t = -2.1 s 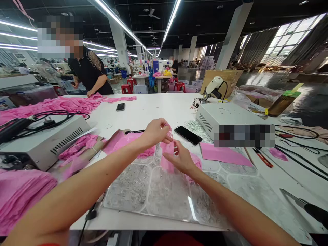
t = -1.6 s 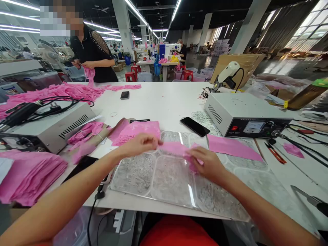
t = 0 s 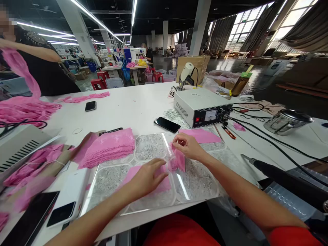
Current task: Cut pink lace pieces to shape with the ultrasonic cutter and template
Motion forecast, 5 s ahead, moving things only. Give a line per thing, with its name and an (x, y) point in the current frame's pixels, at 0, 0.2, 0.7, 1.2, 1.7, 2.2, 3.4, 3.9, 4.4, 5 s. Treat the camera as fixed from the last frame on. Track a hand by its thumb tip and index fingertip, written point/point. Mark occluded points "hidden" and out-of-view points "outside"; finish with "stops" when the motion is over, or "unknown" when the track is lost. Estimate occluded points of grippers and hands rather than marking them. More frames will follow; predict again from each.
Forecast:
pink lace piece: (178, 158) (185, 159) (208, 145) (223, 156) (225, 159) (230, 160) (215, 170) (215, 170) (215, 170) (213, 167)
left hand: (167, 173)/(169, 164) (183, 155)/(179, 151) (200, 133)/(197, 135) (193, 169)/(205, 163) (201, 167)/(204, 168) (203, 165)/(202, 168) (223, 168)/(237, 172) (222, 168)/(237, 171) (222, 168)/(238, 172) (190, 140)/(192, 140)
right hand: (173, 144)/(173, 146) (179, 141)/(180, 144) (205, 144)/(201, 144) (216, 172)/(208, 174) (220, 176)/(212, 174) (221, 177)/(211, 173) (245, 170)/(244, 175) (243, 168)/(244, 174) (248, 169)/(247, 174) (227, 153)/(222, 154)

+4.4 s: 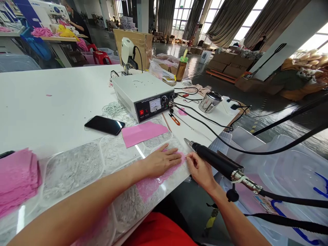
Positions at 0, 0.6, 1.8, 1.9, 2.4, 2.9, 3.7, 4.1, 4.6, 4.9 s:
plain pink fabric piece: (144, 133) (144, 133) (142, 133) (142, 133) (138, 133) (156, 163) (161, 166) stops
plain pink fabric piece: hidden hidden hidden hidden (140, 137) (156, 163) (160, 164) stops
left hand: (169, 164)/(182, 162) (135, 144)/(137, 143) (136, 141)/(135, 138) (135, 140)/(134, 137) (129, 132)/(126, 134) (144, 178)/(146, 186) (150, 186)/(150, 195) (150, 186)/(149, 195) (157, 192)/(154, 188) (153, 184)/(154, 188)
right hand: (188, 158)/(188, 162) (170, 150)/(167, 151) (139, 141)/(138, 141) (141, 138)/(140, 139) (153, 131)/(150, 131) (178, 157)/(169, 155) (185, 160)/(175, 156) stops

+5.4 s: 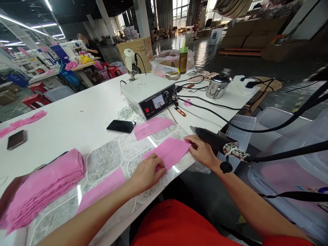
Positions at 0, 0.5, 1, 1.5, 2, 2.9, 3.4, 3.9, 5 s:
plain pink fabric piece: (169, 152) (164, 161) (164, 161) (169, 157) (162, 158) (112, 202) (117, 201) (115, 199) (105, 187)
plain pink fabric piece: (169, 154) (163, 163) (165, 163) (169, 161) (181, 149) (181, 149) (181, 149) (181, 149) (170, 156)
left hand: (164, 169)/(163, 170) (187, 145)/(188, 143) (186, 142)/(190, 146) (182, 138)/(182, 141) (152, 142)/(151, 147) outside outside/(68, 245) outside (153, 177)/(158, 164)
right hand: (191, 145)/(184, 140) (191, 143)/(185, 137) (191, 141)/(185, 137) (196, 146)/(186, 141) (167, 163)/(168, 153) (123, 196)/(114, 201) (128, 177)/(129, 181) (123, 170)/(123, 175) (192, 147)/(186, 144)

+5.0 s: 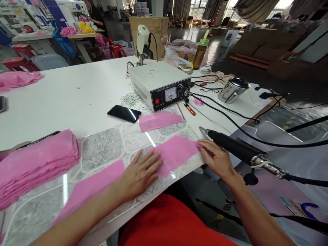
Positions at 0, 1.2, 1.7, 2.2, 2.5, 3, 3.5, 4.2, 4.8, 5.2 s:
black ultrasonic cutter handpiece: (237, 147) (237, 147) (237, 147) (227, 148) (231, 147) (251, 142) (277, 153) (274, 150) (259, 158) (227, 170)
left hand: (156, 174)/(163, 161) (162, 173)/(171, 160) (168, 168)/(175, 153) (177, 159)/(185, 146) (177, 159)/(185, 146) (179, 158)/(185, 146) (180, 159)/(184, 146) unknown
right hand: (201, 148)/(195, 144) (203, 147)/(198, 141) (205, 153)/(201, 145) (212, 146)/(224, 133) (215, 141)/(230, 130) (239, 132)/(244, 126) (264, 145)/(258, 139) (255, 142)/(250, 138) (269, 158)/(262, 147) (229, 171)/(218, 160)

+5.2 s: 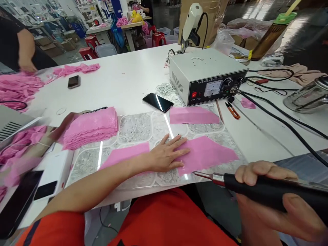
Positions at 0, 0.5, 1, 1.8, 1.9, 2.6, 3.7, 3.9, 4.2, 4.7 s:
black ultrasonic cutter handpiece: (279, 195) (262, 193) (254, 191) (208, 181) (205, 179) (199, 178) (194, 177) (187, 174) (163, 171) (102, 183)
left hand: (184, 166)/(190, 150) (184, 167)/(190, 151) (184, 166)/(191, 151) (140, 182)/(150, 167) (140, 188)/(150, 167) (141, 197)/(150, 169) (139, 198)/(149, 171) (119, 195)/(127, 167) (103, 201)/(109, 171) (103, 207)/(108, 174)
right hand: (286, 199)/(270, 178) (242, 189)/(233, 175) (236, 191)/(229, 179) (193, 182)/(188, 168) (191, 181)/(184, 167) (179, 177)/(176, 166) (173, 176)/(170, 169) (174, 176)/(170, 163) (153, 175)/(151, 162) (82, 189)/(88, 176)

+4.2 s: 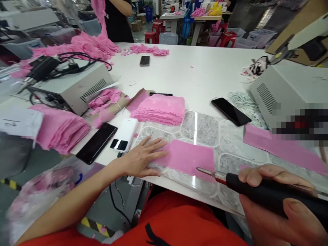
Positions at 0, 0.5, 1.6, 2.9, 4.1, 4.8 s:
black ultrasonic cutter handpiece: (282, 199) (212, 174) (207, 166) (324, 173) (316, 169) (302, 166)
left hand: (159, 176)/(168, 153) (156, 180)/(165, 154) (154, 183)/(164, 153) (206, 179)/(213, 161) (205, 180)/(215, 164) (193, 182)/(201, 162)
right hand: (282, 199)/(275, 182) (199, 169)/(197, 157) (192, 158)/(191, 150) (284, 157)/(287, 148) (282, 154)/(285, 146) (279, 154)/(280, 148)

